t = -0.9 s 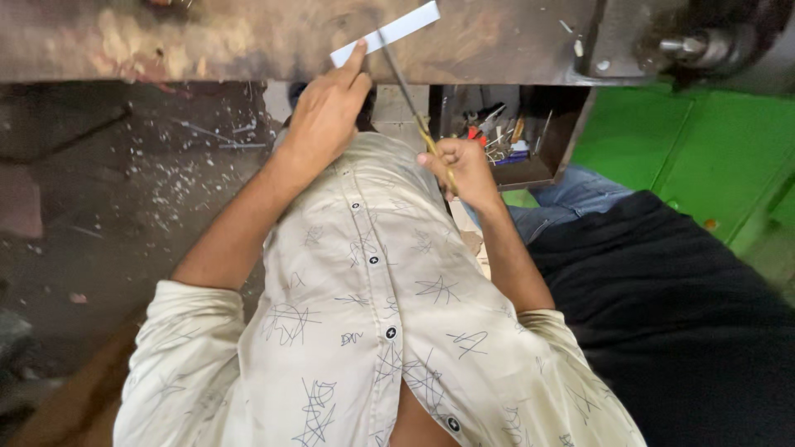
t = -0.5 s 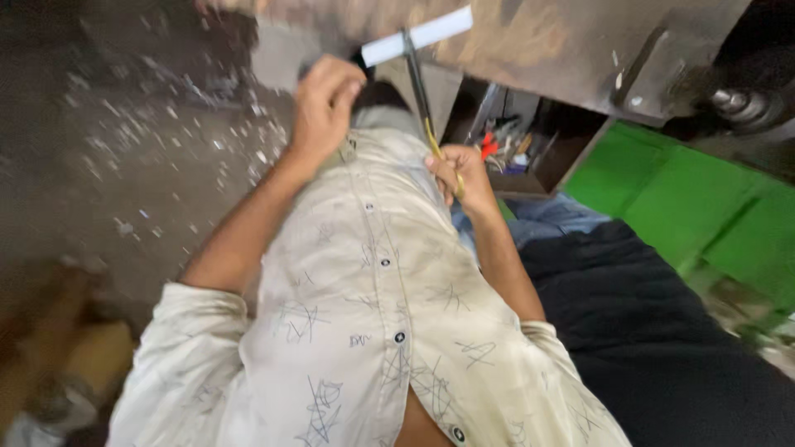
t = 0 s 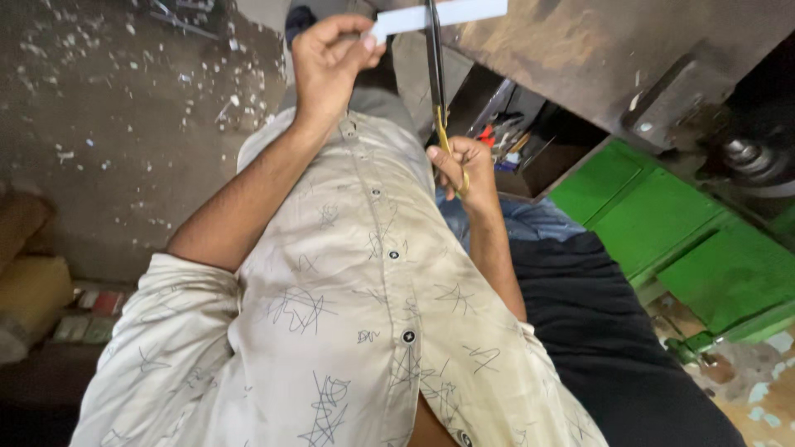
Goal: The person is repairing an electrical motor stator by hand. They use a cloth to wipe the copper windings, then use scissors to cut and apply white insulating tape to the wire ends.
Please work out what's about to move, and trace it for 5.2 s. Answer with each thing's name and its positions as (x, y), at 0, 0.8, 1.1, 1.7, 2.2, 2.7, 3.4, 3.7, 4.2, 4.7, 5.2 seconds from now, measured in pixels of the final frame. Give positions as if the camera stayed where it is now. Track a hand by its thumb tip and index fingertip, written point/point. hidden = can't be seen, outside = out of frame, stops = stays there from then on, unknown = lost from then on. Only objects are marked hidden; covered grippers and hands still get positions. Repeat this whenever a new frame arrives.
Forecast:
large scissors with brass handles: (440, 109) (439, 116) (440, 117) (443, 134) (421, 135) (458, 123) (591, 67) (573, 68) (551, 67) (550, 68) (568, 75)
long white insulating strip: (440, 14) (416, 28) (406, 34) (386, 41) (392, 37) (400, 33) (526, 69) (507, 72) (492, 67) stops
small white insulating piece: hidden hidden hidden hidden hidden hidden (449, 133) (436, 117) (454, 114) (460, 109) (464, 106)
left hand: (384, 16)/(384, 0) (395, 22)/(389, 10) (391, 22)/(387, 18) (377, 28)/(378, 30) (386, 32)/(369, 60) (387, 30)/(383, 26) (439, 124)/(444, 98) (430, 110)/(439, 83) (448, 111)/(455, 97) (455, 110)/(453, 94) (455, 106)/(455, 89)
right hand: (429, 146)/(436, 164) (430, 155)/(441, 173) (429, 156)/(438, 171) (450, 178)/(444, 191) (427, 174)/(426, 183) (455, 170)/(442, 168) (537, 72)/(562, 56) (524, 70)/(548, 59) (511, 66)/(530, 51) (509, 61)/(526, 48) (536, 64)/(541, 62)

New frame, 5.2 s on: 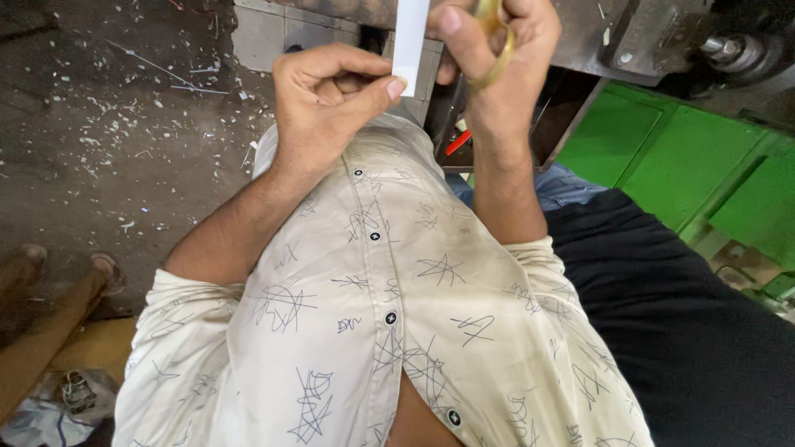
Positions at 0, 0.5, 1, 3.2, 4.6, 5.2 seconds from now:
large scissors with brass handles: (489, 15) (428, 103) (414, 102) (415, 95) (417, 74) (414, 61)
long white insulating strip: (410, 34) outside outside (390, 3) outside outside
small white insulating piece: (404, 81) (380, 21) (381, 6) hidden hidden outside
left hand: (394, 83)/(389, 66) (370, 21)/outside (361, 13)/outside outside/(370, 5) (358, 39)/(367, 6) outside
right hand: (451, 13)/(460, 11) (443, 183)/(415, 156) (435, 195)/(403, 154) (411, 179)/(404, 146) (403, 151)/(403, 137) (393, 141)/(399, 126)

